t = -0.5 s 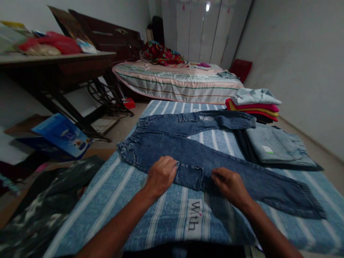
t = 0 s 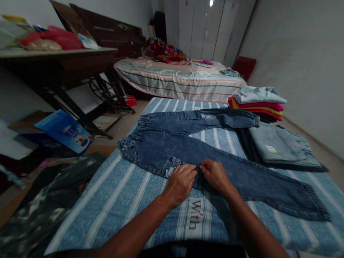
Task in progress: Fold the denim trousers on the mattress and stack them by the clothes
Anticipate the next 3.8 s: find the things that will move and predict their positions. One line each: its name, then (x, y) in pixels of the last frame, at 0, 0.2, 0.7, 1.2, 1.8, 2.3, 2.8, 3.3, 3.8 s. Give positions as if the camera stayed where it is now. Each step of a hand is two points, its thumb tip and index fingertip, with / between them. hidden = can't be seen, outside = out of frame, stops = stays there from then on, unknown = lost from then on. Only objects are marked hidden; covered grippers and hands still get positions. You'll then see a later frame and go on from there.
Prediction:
dark blue denim cargo trousers: (190, 147) (190, 147) (189, 146) (189, 146) (186, 147) (186, 146) (185, 147) stops
left hand: (192, 179)/(199, 174) (193, 181)/(201, 174) (202, 185)/(203, 171) (202, 185)/(203, 171) (201, 187)/(202, 171) (201, 189)/(203, 170) (197, 194)/(196, 168) (186, 180)/(188, 163) (127, 151)/(127, 154)
right hand: (202, 167)/(201, 169) (203, 165)/(203, 168) (208, 165)/(206, 166) (204, 176)/(201, 168) (199, 184)/(199, 170) (195, 182)/(195, 167) (195, 186)/(194, 169) (193, 190)/(192, 173) (192, 190)/(191, 174)

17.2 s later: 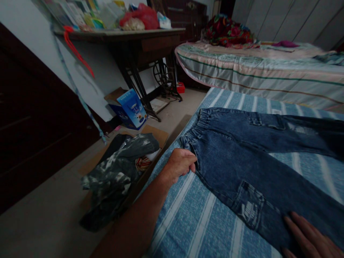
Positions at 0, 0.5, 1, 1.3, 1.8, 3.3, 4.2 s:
dark blue denim cargo trousers: (266, 168) (267, 168) (267, 169) (270, 170) (272, 171) stops

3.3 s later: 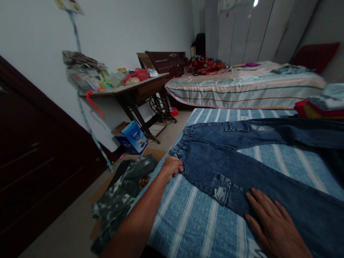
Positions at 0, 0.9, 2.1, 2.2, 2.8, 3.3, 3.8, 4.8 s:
left hand: (183, 163)/(181, 166) (183, 163)/(182, 168) (245, 193)/(233, 171) (246, 192)/(234, 171) (252, 188)/(243, 172) (253, 188)/(244, 172) (252, 188)/(243, 171) (242, 182)/(240, 170)
right hand: (248, 217)/(245, 197) (247, 215)/(245, 196) (247, 217)/(245, 197) (247, 217)/(245, 196) (249, 220)/(246, 197) (257, 229)/(249, 204) (250, 220)/(251, 193) (229, 212)/(240, 184)

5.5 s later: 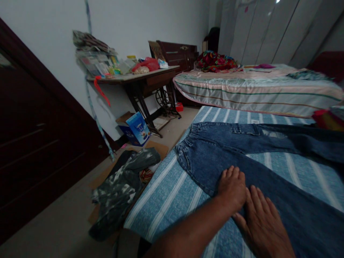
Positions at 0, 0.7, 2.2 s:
left hand: (247, 184)/(243, 174) (245, 182)/(238, 168) (244, 182)/(237, 167)
right hand: (234, 216)/(245, 192) (232, 217)/(245, 192) (236, 224)/(248, 198)

